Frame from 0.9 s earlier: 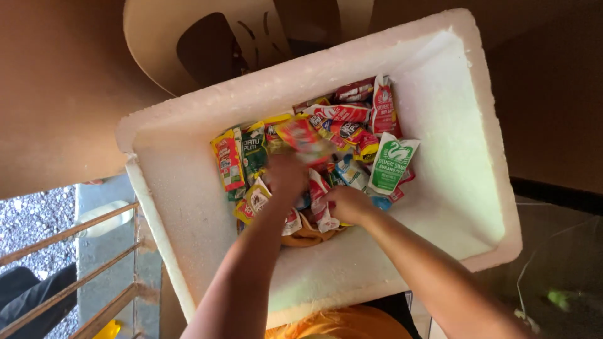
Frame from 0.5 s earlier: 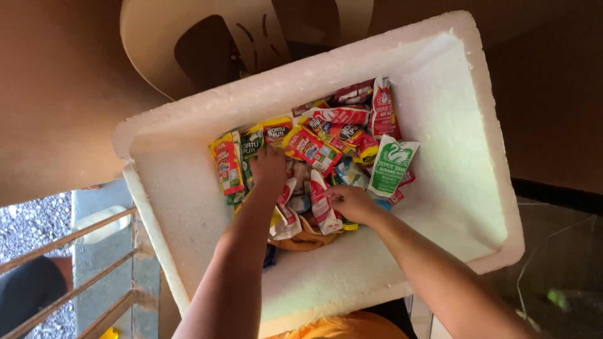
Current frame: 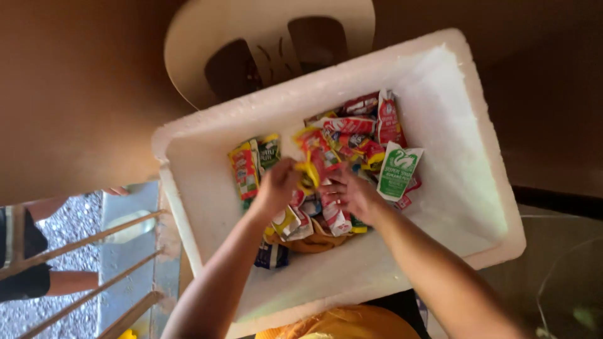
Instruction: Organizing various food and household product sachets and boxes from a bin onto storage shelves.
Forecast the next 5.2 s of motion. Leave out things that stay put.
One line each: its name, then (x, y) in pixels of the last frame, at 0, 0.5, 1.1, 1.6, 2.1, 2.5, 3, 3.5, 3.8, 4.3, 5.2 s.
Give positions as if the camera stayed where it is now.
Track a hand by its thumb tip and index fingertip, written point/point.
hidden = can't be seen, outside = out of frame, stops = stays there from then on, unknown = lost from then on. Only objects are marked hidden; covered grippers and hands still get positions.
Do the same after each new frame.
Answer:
red Datu Puti pouch with yellow edges: (317, 169) (353, 172) (484, 90) outside outside outside outside outside outside outside hidden
red Datu Puti pouch with yellow edges: (358, 147) (358, 147) (358, 147) (358, 147) (358, 147) (358, 147) hidden hidden hidden hidden (356, 132)
left hand: (296, 173)/(300, 168) (337, 200)/(334, 177) (463, 130)/(438, 114) outside outside outside outside outside outside outside (351, 162)/(351, 141)
right hand: (342, 172)/(327, 178) (364, 157)/(369, 139) (505, 127)/(488, 103) outside outside outside outside outside outside outside (373, 141)/(367, 130)

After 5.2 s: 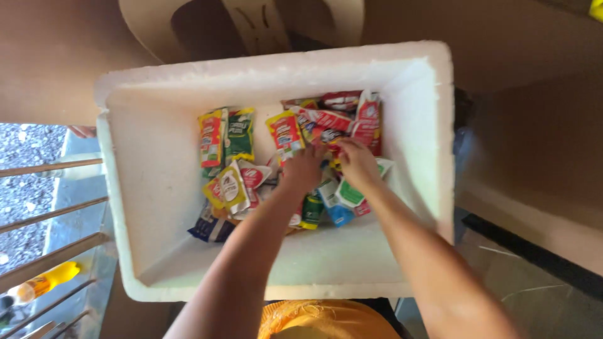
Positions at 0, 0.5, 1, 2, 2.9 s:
red Datu Puti pouch with yellow edges: (330, 138) (315, 139) (277, 133) (325, 260) outside
left hand: (317, 167)/(322, 146) (296, 173)/(290, 166) (275, 118)/(285, 107) (212, 180)/(289, 133) outside
right hand: (341, 153)/(338, 140) (321, 160)/(325, 147) (329, 149)/(342, 117) (405, 165)/(395, 138) outside

